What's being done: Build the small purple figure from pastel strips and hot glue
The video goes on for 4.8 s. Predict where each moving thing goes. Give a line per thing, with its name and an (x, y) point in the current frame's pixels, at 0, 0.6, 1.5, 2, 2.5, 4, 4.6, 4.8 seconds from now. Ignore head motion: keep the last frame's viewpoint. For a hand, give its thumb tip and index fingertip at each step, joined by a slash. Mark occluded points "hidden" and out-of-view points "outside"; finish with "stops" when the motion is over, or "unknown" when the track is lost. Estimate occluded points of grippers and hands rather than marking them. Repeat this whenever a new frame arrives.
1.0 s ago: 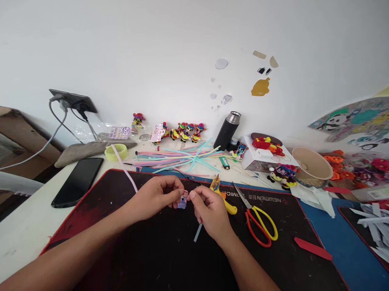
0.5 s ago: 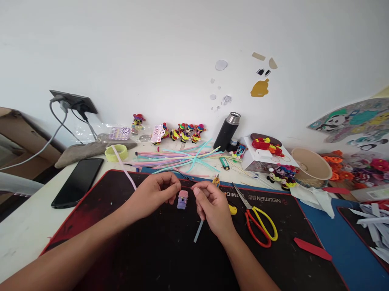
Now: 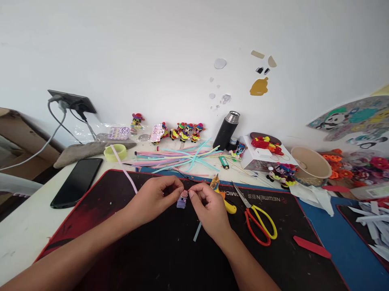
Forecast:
right hand: (190, 191)/(188, 197) (189, 193)/(186, 196) (192, 194)/(192, 199) (190, 194)/(191, 199) (190, 194)/(190, 200) (183, 201)/(184, 191) (184, 198)/(185, 189) (186, 197)/(186, 187)

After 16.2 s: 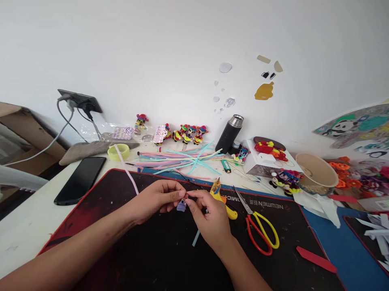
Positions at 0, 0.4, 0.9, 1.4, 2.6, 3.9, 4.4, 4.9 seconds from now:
left hand: (190, 191)/(182, 200) (191, 193)/(183, 202) (191, 195)/(183, 201) (191, 192)/(181, 202) (186, 199)/(186, 201) (182, 199)/(183, 204) (188, 198)/(184, 205) (189, 196)/(182, 204)
right hand: (189, 199)/(187, 196) (188, 198)/(186, 197) (188, 200)/(186, 197) (188, 197)/(186, 204) (188, 201)/(188, 210) (184, 198)/(186, 207) (187, 196)/(190, 206) (187, 195)/(191, 206)

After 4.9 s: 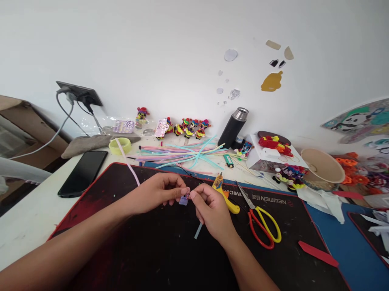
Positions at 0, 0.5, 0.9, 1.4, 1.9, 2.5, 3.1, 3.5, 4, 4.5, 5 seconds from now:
right hand: (190, 189)/(193, 200) (187, 193)/(190, 203) (191, 192)/(190, 202) (194, 188)/(191, 197) (196, 186)/(194, 190) (193, 189)/(193, 195) (187, 197)/(186, 190) (186, 198)/(185, 192) (188, 195)/(187, 194) stops

